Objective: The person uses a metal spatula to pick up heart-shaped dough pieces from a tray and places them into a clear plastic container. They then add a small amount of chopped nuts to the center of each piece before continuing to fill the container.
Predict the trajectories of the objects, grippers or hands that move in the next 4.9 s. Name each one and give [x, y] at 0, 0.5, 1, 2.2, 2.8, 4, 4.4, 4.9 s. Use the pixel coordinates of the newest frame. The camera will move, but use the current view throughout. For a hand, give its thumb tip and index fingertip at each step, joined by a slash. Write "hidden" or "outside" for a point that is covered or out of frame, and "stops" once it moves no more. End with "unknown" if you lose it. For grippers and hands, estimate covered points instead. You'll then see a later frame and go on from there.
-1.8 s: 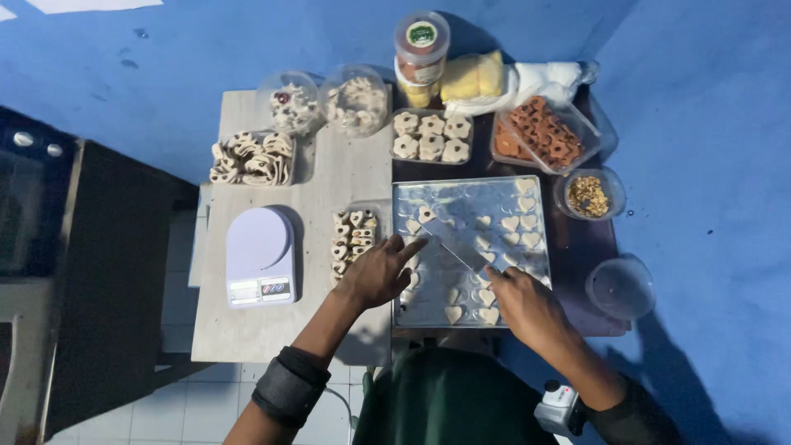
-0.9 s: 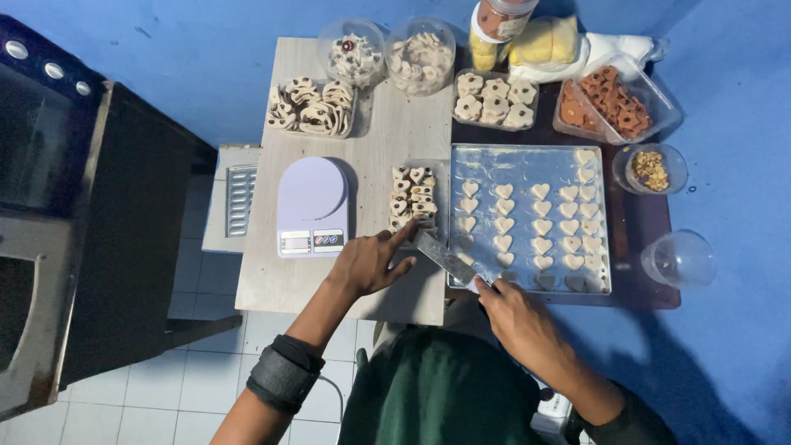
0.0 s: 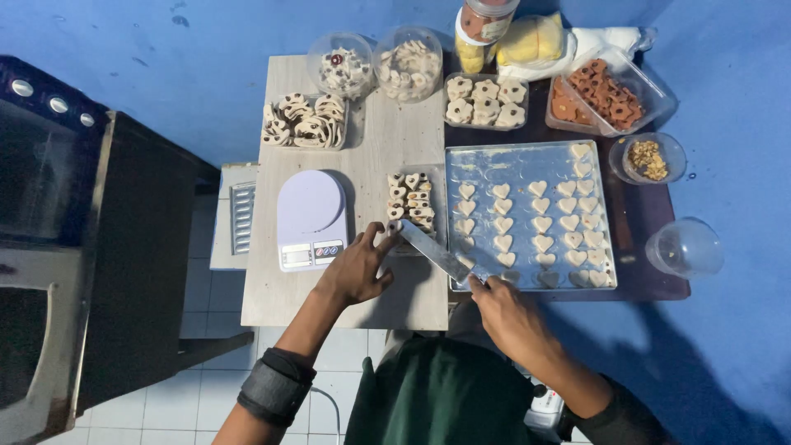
metal spatula with black handle: [455, 268] [459, 262] [489, 251] [615, 229] [610, 232] [613, 222] stops
left hand: [390, 277]/[397, 233] [392, 274]/[394, 233] [424, 266]/[424, 228] [518, 250]/[518, 223] [514, 262]/[516, 228] [494, 262]/[492, 235] [481, 251]/[477, 221] [478, 245]/[466, 215]
right hand: [485, 303]/[473, 278] [497, 303]/[482, 272] [517, 291]/[510, 267] [620, 264]/[616, 246] [615, 276]/[610, 251] [631, 173]/[634, 170] [527, 185]/[522, 186] [468, 195]/[464, 193]

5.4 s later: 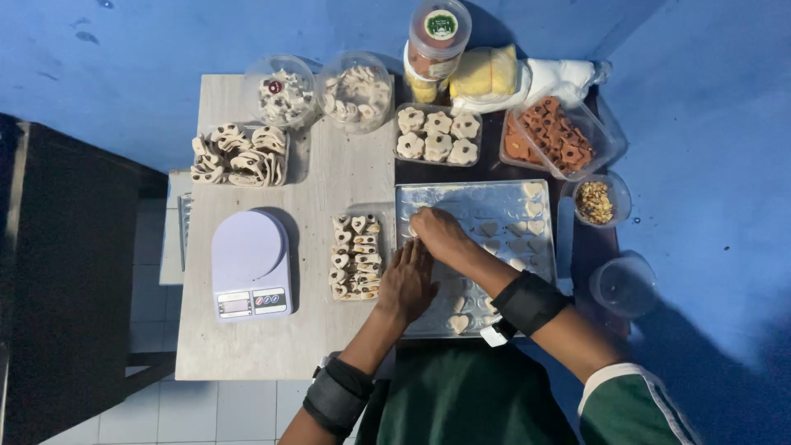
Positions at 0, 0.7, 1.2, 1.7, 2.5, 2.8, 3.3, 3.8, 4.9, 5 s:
left hand: [438, 284]/[426, 245] [442, 285]/[431, 252] [497, 283]/[497, 247] [486, 274]/[485, 241] [458, 282]/[454, 249] [459, 278]/[454, 249] [456, 279]/[453, 243] [456, 281]/[453, 243] [461, 282]/[455, 245] [462, 275]/[458, 236]
right hand: [424, 230]/[422, 228] [445, 236]/[427, 218] [594, 216]/[587, 211] [606, 216]/[604, 214] [539, 215]/[541, 214] [468, 228]/[468, 224] [456, 227]/[454, 226] [459, 230]/[449, 228] [465, 225]/[471, 210] [491, 218]/[498, 202]

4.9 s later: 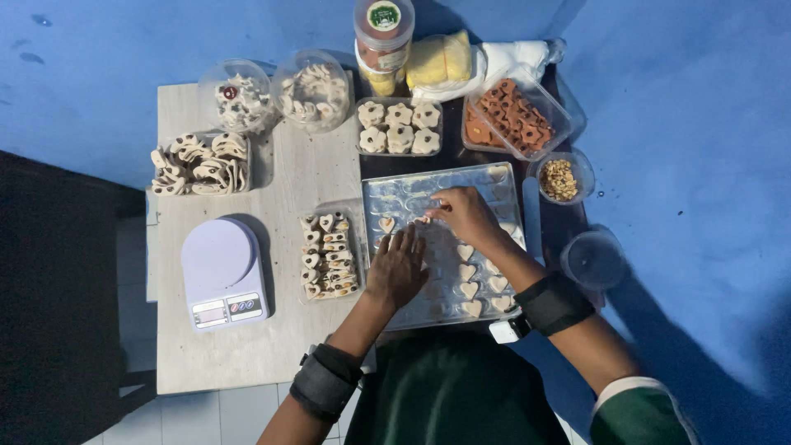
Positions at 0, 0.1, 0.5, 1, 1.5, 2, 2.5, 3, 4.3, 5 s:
metal spatula with black handle: [533, 235] [533, 235] [533, 235] [533, 235] [533, 235] [533, 235] [533, 235] [533, 235] [535, 259] [531, 244]
left hand: [428, 272]/[419, 236] [427, 265]/[421, 227] [447, 264]/[442, 234] [458, 269]/[452, 239] [456, 263]/[455, 232] [456, 264]/[455, 223] [456, 265]/[452, 232] [441, 269]/[436, 239] [421, 290]/[417, 259] [460, 264]/[453, 228]
right hand: [427, 215]/[431, 199] [451, 205]/[456, 188] [565, 178]/[566, 179] [552, 176]/[558, 174] [518, 187]/[514, 183] [464, 217]/[461, 210] [465, 221]/[456, 215] [491, 231]/[488, 206] [550, 303]/[559, 273] [564, 276]/[556, 250]

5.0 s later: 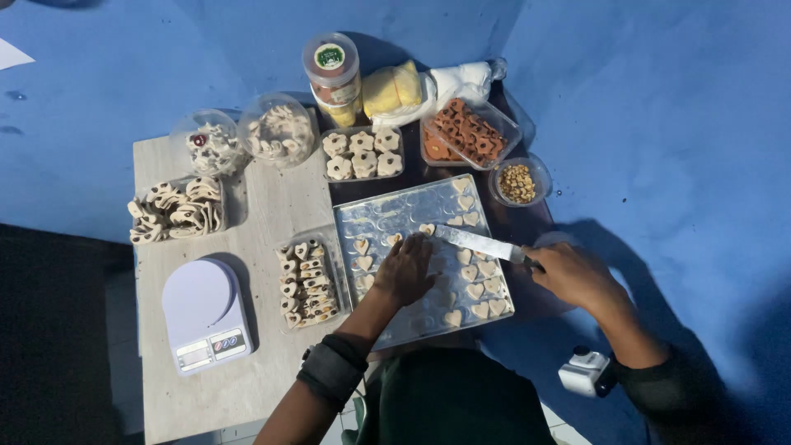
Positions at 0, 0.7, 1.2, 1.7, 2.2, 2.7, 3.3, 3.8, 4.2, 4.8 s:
metal spatula with black handle: [497, 248] [459, 235] [357, 296] [347, 332] [350, 335] [359, 337] [367, 324] [431, 282] [454, 257] [454, 245]
heart-shaped dough piece: [426, 230] [404, 214] [317, 270] [316, 299] [321, 307] [325, 310] hidden hidden hidden hidden
left hand: [438, 277]/[427, 244] [405, 281]/[397, 247] [316, 330]/[302, 288] [305, 354]/[298, 312] [311, 353]/[302, 318] [306, 360]/[300, 324] [308, 352]/[302, 321] [349, 336]/[350, 304] [396, 291]/[381, 265] [398, 282]/[384, 250]
right hand: [533, 275]/[524, 252] [499, 260]/[489, 238] [408, 317]/[399, 287] [404, 355]/[397, 321] [414, 363]/[404, 328] [424, 364]/[415, 329] [434, 358]/[431, 320] [485, 321]/[483, 288] [497, 286]/[490, 262] [498, 269]/[485, 249]

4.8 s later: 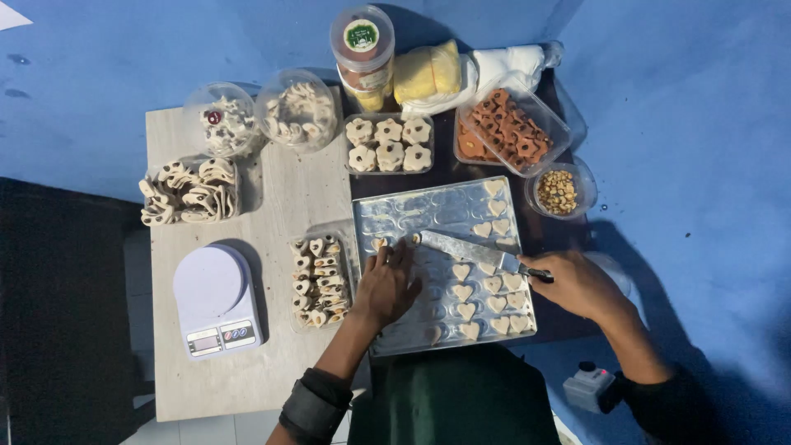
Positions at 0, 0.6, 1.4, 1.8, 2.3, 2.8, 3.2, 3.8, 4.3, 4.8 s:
metal spatula with black handle: [487, 256] [469, 250] [460, 255] [409, 282] [406, 287] [430, 272] [457, 246] [442, 242] [440, 247] [396, 271]
heart-shaped dough piece: [415, 239] [403, 243] [387, 248] [338, 297] [338, 305] hidden hidden hidden hidden hidden
heart-shaped dough piece: [379, 244] [379, 244] [379, 244] [379, 244] [379, 244] [379, 244] [379, 244] [379, 244] [371, 241] [322, 290]
left hand: [419, 281]/[407, 245] [414, 277]/[402, 239] [399, 299]/[380, 258] [346, 353]/[336, 313] [354, 343]/[345, 308] [356, 338]/[348, 308] [386, 293]/[377, 272] [391, 277]/[377, 255] [362, 286]/[353, 251] [323, 334]/[319, 290]
right hand: [531, 282]/[519, 257] [512, 274]/[499, 252] [506, 275]/[493, 249] [459, 292]/[438, 268] [454, 302]/[434, 276] [482, 294]/[463, 264] [499, 266]/[491, 240] [484, 257]/[471, 236] [482, 267]/[470, 243] [443, 280]/[422, 256]

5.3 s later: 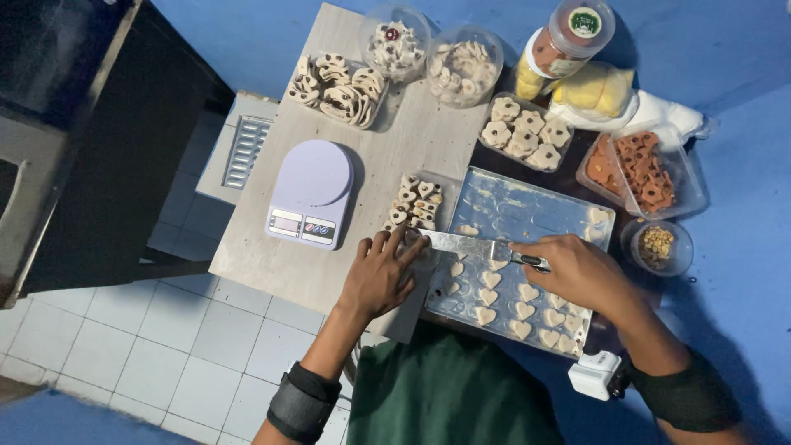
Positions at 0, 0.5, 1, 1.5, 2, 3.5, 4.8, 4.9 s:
metal spatula with black handle: [486, 250] [484, 254] [495, 251] [523, 254] [590, 268] [572, 283] [557, 288] [555, 288]
left hand: [409, 279]/[423, 237] [409, 279]/[419, 235] [422, 275]/[420, 234] [432, 275]/[420, 241] [494, 279]/[490, 250] [506, 270]/[505, 228] [501, 275]/[497, 234] [499, 275]/[494, 233]
right hand: [526, 273]/[512, 245] [518, 282]/[511, 256] [536, 288]/[530, 257] [558, 293]/[557, 262] [624, 322]/[627, 293] [597, 327]/[600, 300] [585, 327]/[581, 301] [582, 327]/[579, 301]

